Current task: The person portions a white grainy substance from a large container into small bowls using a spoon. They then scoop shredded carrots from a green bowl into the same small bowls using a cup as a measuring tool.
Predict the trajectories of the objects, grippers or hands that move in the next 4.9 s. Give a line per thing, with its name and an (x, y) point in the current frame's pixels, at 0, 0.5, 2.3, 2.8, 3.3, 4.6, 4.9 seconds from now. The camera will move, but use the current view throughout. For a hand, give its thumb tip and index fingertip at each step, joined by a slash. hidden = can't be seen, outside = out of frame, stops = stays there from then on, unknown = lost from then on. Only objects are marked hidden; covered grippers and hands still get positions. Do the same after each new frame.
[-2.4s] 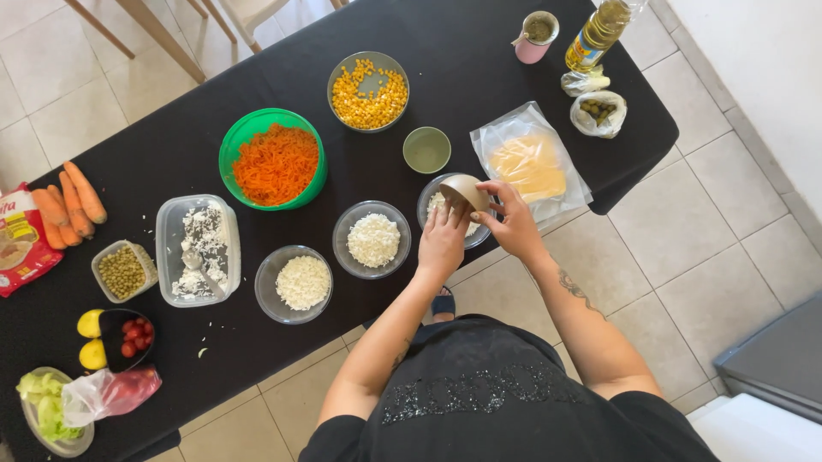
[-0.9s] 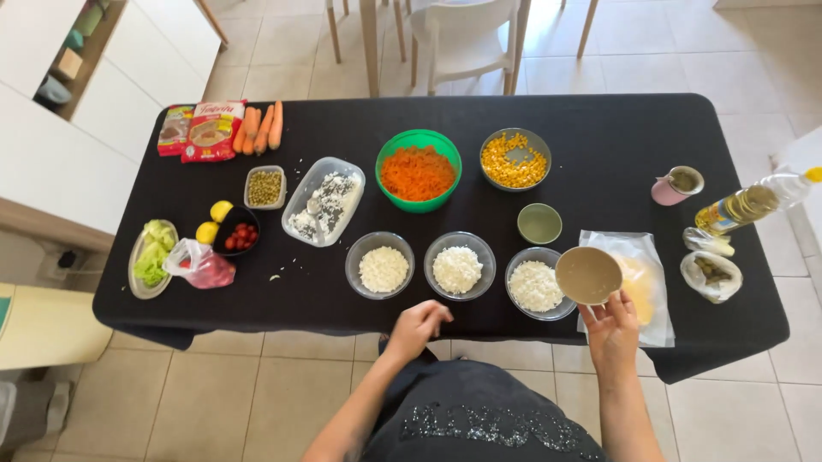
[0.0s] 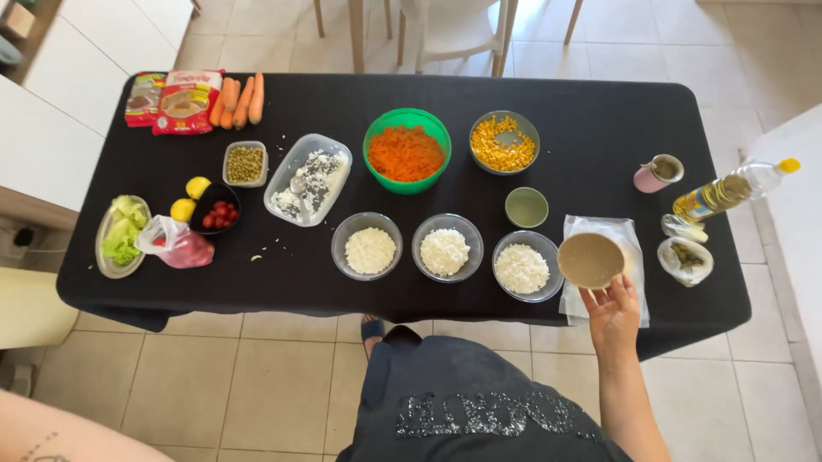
tan cup: (591, 261) (555, 242) (284, 157) (292, 164) (297, 160) (334, 184) (307, 165)
right hand: (619, 278)/(621, 273) (583, 261)/(585, 258) (343, 169)/(345, 159) (353, 170)/(359, 161) (361, 174)/(368, 167) (402, 217)/(415, 211) (378, 198)/(385, 192)

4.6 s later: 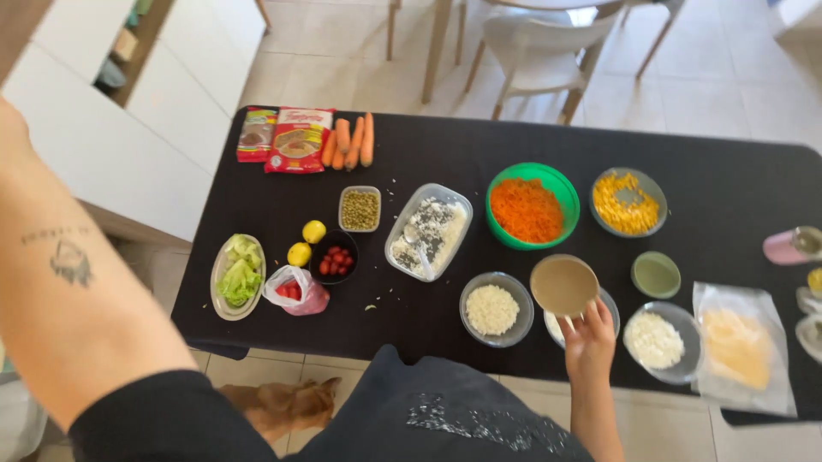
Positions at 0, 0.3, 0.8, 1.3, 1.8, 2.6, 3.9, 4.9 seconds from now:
tan cup: (564, 285) (524, 260) (505, 261) (436, 277) (397, 257) (389, 300) stops
olive green cup: (655, 275) (655, 275) (655, 275) (655, 275) (655, 275) (655, 275) (578, 270) (471, 262)
metal spoon: (419, 248) (419, 248) (419, 248) (419, 248) (417, 248) (436, 238) (422, 249) (422, 249)
right hand: (590, 303)/(593, 293) (551, 275)/(556, 268) (526, 267)/(527, 258) (460, 276)/(461, 269) (425, 261)/(428, 255) (456, 245)/(456, 239) (620, 257)/(610, 242) (525, 235)/(502, 208)

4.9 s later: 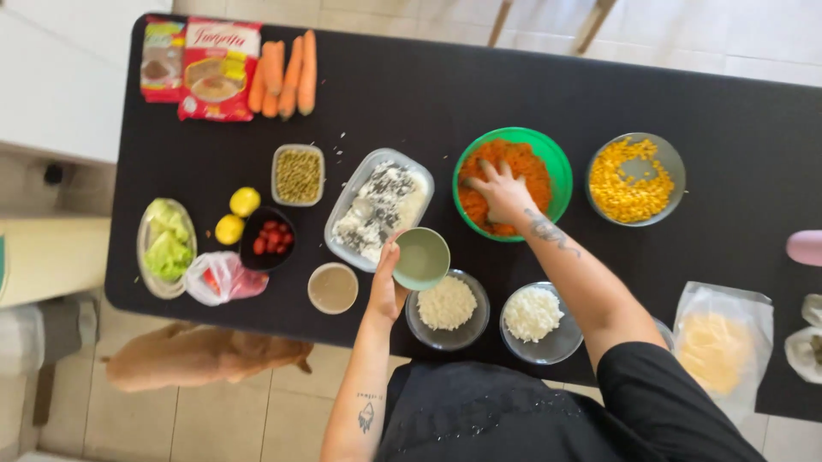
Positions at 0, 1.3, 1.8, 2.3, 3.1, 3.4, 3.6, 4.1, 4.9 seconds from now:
olive green cup: (420, 258) (416, 266) (443, 227) (480, 189) (480, 180) (457, 180) (456, 181) (490, 188) (498, 193)
portion of shredded carrot: hidden hidden (512, 194) (539, 182) (476, 182) (453, 181) (452, 182) (485, 189) (494, 192)
left hand: (395, 242)/(402, 229) (390, 250)/(401, 235) (417, 212)/(424, 206) (453, 165)/(461, 158) (447, 162)/(463, 151) (422, 164)/(439, 151) (420, 166)/(437, 152) (457, 168)/(474, 157) (468, 167)/(481, 161)
right hand: (493, 218)/(470, 182) (479, 215)/(494, 168) (503, 226)/(506, 186) (537, 203)/(538, 170) (527, 211)/(530, 176) (512, 226)/(518, 190) (521, 222)/(523, 198) (542, 201)/(547, 175) (560, 196)/(542, 179)

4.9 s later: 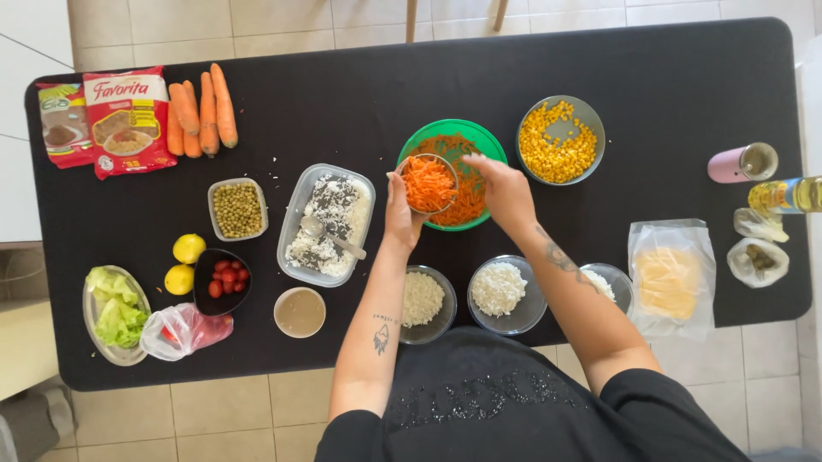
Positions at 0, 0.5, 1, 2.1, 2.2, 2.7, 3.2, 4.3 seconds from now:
olive green cup: (426, 184) (424, 195) (442, 223) (420, 322) (428, 312) (431, 282) (409, 280) (398, 202)
portion of shredded carrot: (426, 184) (422, 192) (433, 204) (412, 313) stops
left hand: (388, 166)/(404, 157) (382, 183)/(400, 171) (394, 222)/(413, 194) (390, 354)/(391, 355) (385, 363)/(385, 362) (396, 354)/(379, 356) (377, 279)/(380, 267) (364, 196)/(369, 189)
right hand: (485, 173)/(464, 161) (469, 194)/(468, 190) (468, 198)/(458, 193) (438, 338)/(430, 314) (444, 317)/(439, 287) (458, 268)/(453, 256) (441, 243)/(432, 233) (457, 189)/(444, 164)

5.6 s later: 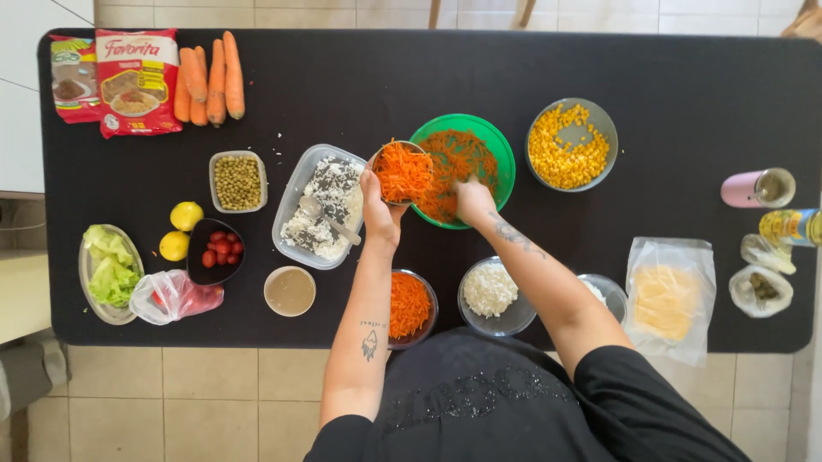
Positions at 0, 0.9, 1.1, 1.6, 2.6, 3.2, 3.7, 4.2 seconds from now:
olive green cup: (402, 173) (429, 177) (431, 178) (432, 178) (426, 204) (461, 264) (520, 298) (527, 303)
portion of shredded carrot: (403, 172) (431, 176) (432, 175) (435, 176) (426, 196) (454, 245) (507, 278) (495, 292)
left hand: (365, 167)/(372, 154) (403, 163)/(411, 154) (403, 166)/(412, 157) (397, 169)/(406, 160) (388, 200)/(397, 189) (429, 256)/(429, 241) (475, 296)/(479, 284) (476, 321)/(472, 287)
right hand: (462, 205)/(454, 189) (444, 199)/(430, 161) (446, 190)/(431, 166) (459, 179)/(456, 165) (486, 192)/(457, 173) (491, 247)/(478, 237) (537, 304)/(541, 277) (534, 327)/(547, 314)

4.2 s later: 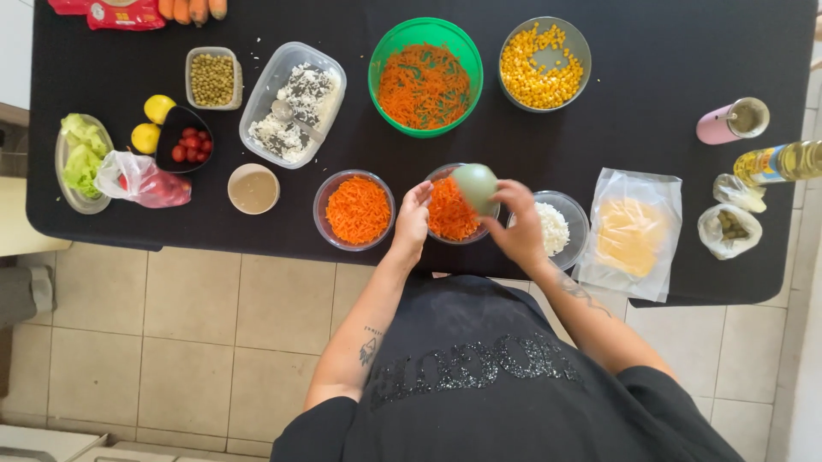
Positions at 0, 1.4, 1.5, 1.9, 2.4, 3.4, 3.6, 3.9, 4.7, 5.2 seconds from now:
olive green cup: (475, 187) (539, 173) (539, 173) (505, 168) (370, 109) (372, 88) (384, 92) (389, 81) stops
left hand: (427, 213)/(427, 181) (454, 220)/(470, 204) (461, 234)/(475, 219) (458, 159)/(467, 154) (339, 95)/(352, 99) (343, 72)/(363, 79) (357, 73)/(376, 82) (364, 64)/(378, 75) (362, 60)/(379, 68) (363, 65)/(377, 67)
right hand: (481, 214)/(493, 198) (568, 191)/(576, 179) (567, 191)/(576, 179) (532, 180)/(537, 168) (442, 83)/(449, 65) (434, 67)/(429, 52) (407, 63)/(404, 53) (394, 98)/(392, 91) (395, 100)/(415, 90) (400, 86)/(403, 91)

